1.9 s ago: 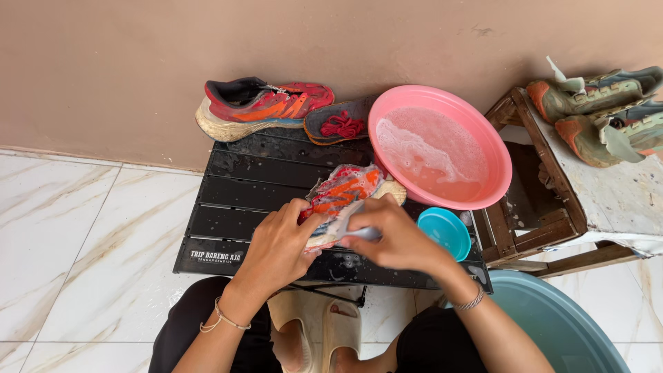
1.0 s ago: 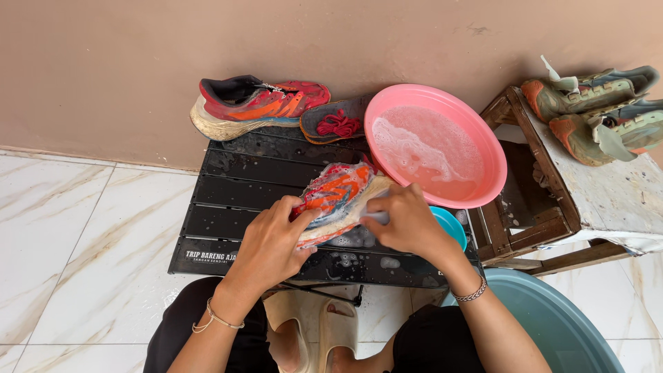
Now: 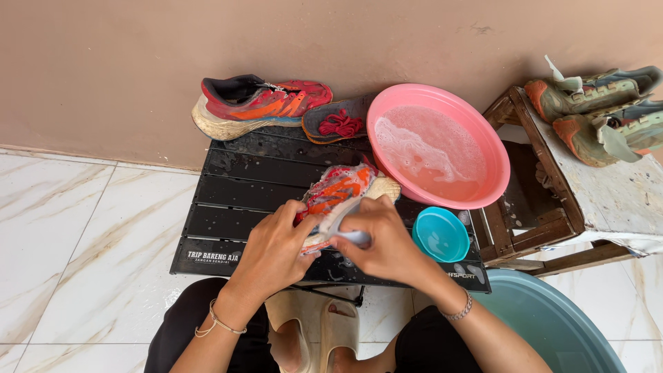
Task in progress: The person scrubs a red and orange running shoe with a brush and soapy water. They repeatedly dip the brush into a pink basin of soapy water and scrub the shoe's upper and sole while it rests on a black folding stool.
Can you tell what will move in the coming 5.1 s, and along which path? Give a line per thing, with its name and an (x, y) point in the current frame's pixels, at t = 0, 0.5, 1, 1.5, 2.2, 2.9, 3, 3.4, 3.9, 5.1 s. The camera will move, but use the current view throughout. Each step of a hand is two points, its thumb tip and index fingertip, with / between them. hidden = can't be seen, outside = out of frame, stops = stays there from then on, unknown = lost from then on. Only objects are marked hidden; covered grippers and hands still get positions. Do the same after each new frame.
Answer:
small pale scrub brush: (347, 226) (336, 235) (352, 225) (385, 199) (356, 229) (388, 196) (387, 194) (393, 187) (369, 204) (384, 189)
right hand: (331, 239)/(344, 249) (320, 262)/(346, 269) (343, 236)/(354, 242) (373, 203)/(385, 208) (345, 249)/(367, 253) (374, 203)/(386, 206) (372, 203)/(384, 206) (380, 193)/(388, 198) (360, 207)/(369, 206) (372, 194)/(382, 188)

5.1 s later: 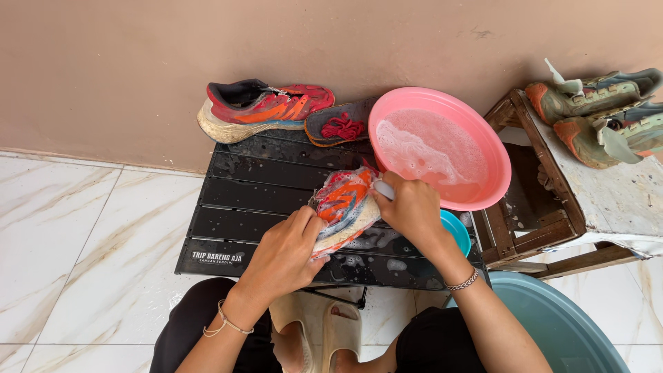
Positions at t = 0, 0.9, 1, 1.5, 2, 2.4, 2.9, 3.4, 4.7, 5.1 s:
red and orange running shoe: (338, 211) (337, 212) (336, 210) (336, 210) (336, 212) (335, 212) (335, 210) (335, 210) (324, 213) (321, 212)
small pale scrub brush: (384, 190) (371, 201) (358, 220) (360, 222) (368, 213) (374, 205) (364, 209) (390, 191) (364, 209) (340, 218)
left hand: (318, 260)/(319, 230) (318, 260)/(319, 231) (319, 261)/(319, 232) (318, 260)/(318, 231) (319, 261)/(319, 231) (318, 259)/(319, 229) (319, 261)/(319, 230) (313, 255)/(317, 225) (323, 243)/(323, 213) (315, 242)/(318, 206)
right hand: (373, 194)/(383, 189) (360, 208)/(365, 202) (348, 230)/(357, 227) (345, 233)/(355, 233) (358, 219)/(363, 217) (364, 208)/(365, 202) (354, 222)/(356, 214) (379, 195)/(387, 192) (348, 206)/(367, 210) (321, 215)/(351, 221)

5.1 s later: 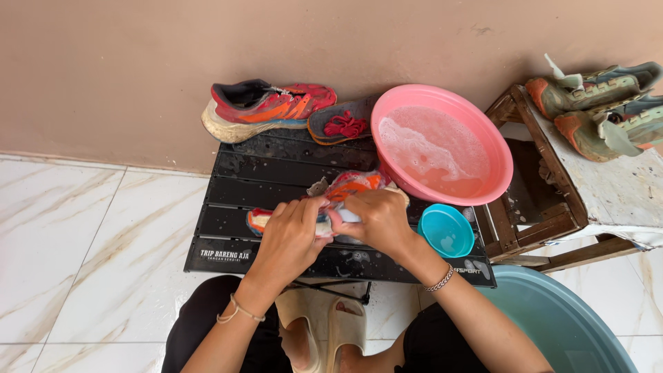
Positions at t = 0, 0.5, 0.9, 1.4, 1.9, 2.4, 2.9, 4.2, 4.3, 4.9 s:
red and orange running shoe: (327, 209) (331, 205) (330, 210) (332, 209) (328, 211) (318, 207) (309, 209) (317, 210) stops
small pale scrub brush: (347, 214) (348, 227) (357, 215) (345, 228) (359, 210) (396, 187) (361, 207) (388, 187) (375, 198) (381, 187)
left hand: (322, 239)/(324, 204) (325, 241)/(325, 204) (328, 243)/(330, 211) (325, 238)/(328, 209) (328, 239)/(329, 210) (313, 238)/(318, 204) (324, 231)/(307, 192) (323, 237)/(315, 206) stops
right hand: (328, 212)/(358, 218) (332, 223)/(350, 235) (338, 215)/(364, 220) (326, 227)/(350, 238) (347, 207)/(370, 214) (388, 183)/(399, 186) (348, 213)/(353, 208) (377, 188)/(387, 190) (360, 197)/(370, 198) (373, 193)/(384, 186)

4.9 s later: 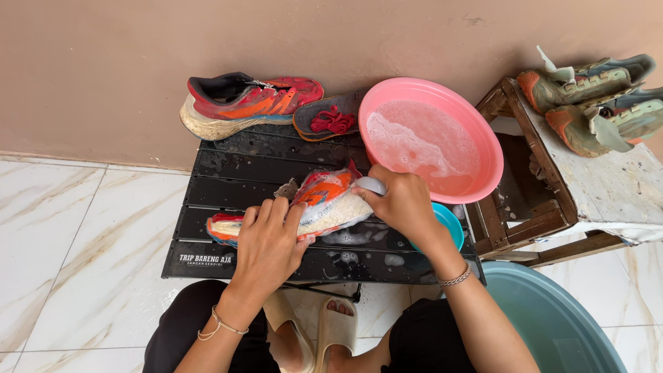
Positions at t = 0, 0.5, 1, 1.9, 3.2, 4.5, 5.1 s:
red and orange running shoe: (299, 210) (298, 210) (298, 209) (283, 216) stops
small pale scrub brush: (369, 185) (354, 208) (371, 192) (358, 207) (373, 210) (367, 207) (362, 194)
left hand: (304, 241)/(302, 209) (300, 240)/(304, 211) (297, 240)/(303, 210) (320, 243)/(318, 190) (321, 242)/(324, 200) (322, 248)/(326, 208) (321, 249)/(326, 212)
right hand: (360, 192)/(372, 185) (343, 214)/(349, 204) (356, 199)/(365, 193) (345, 212)/(357, 208) (357, 219)/(371, 216) (352, 212)/(366, 213) (348, 201)/(358, 197)

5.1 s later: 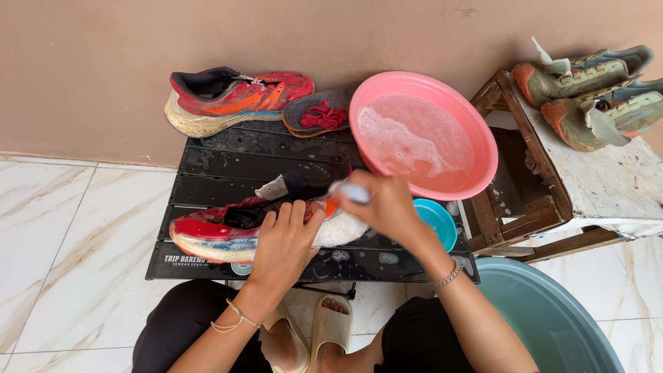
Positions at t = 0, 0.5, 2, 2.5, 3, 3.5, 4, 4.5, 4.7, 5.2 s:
small pale scrub brush: (351, 193) (366, 189) (366, 194) (347, 231) (358, 202) (352, 216) (343, 221) (353, 199) (340, 224) (361, 195)
left hand: (310, 248)/(314, 211) (309, 244)/(315, 208) (304, 236)/(314, 203) (305, 233)/(314, 194) (307, 231)/(314, 191) (305, 234)/(314, 195) stops
right hand: (337, 200)/(347, 195) (350, 196)/(361, 193) (353, 200)/(364, 200) (331, 241)/(344, 235) (346, 206)/(358, 202) (339, 224)/(352, 221) (333, 232)/(341, 222) (342, 204)/(355, 201) (330, 239)/(337, 227) (352, 200)/(360, 198)

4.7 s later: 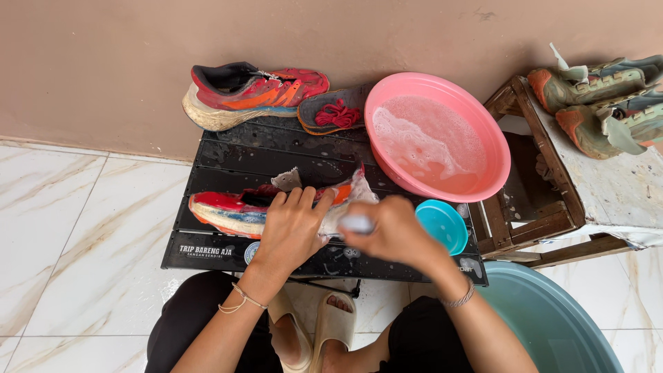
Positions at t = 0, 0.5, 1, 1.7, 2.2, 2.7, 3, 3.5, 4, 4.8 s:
small pale scrub brush: (354, 223) (375, 195) (367, 206) (380, 189) (364, 209) (387, 188) (370, 205) (358, 214) (369, 211) (375, 201)
left hand: (322, 234)/(329, 196) (320, 234)/(330, 197) (322, 237)/(328, 201) (322, 238)/(331, 202) (321, 239)/(331, 202) (321, 238)/(330, 201) (321, 243)/(331, 204) (322, 239)/(328, 201) (323, 239)/(328, 196) (310, 231)/(317, 187)
right hand: (344, 237)/(351, 226) (366, 199)/(374, 198) (353, 208)/(363, 206) (367, 193)/(378, 194) (353, 211)/(366, 216) (376, 193)/(387, 196) (356, 214)/(369, 212) (346, 222)/(357, 216) (359, 215)/(370, 212) (367, 204)/(378, 204)

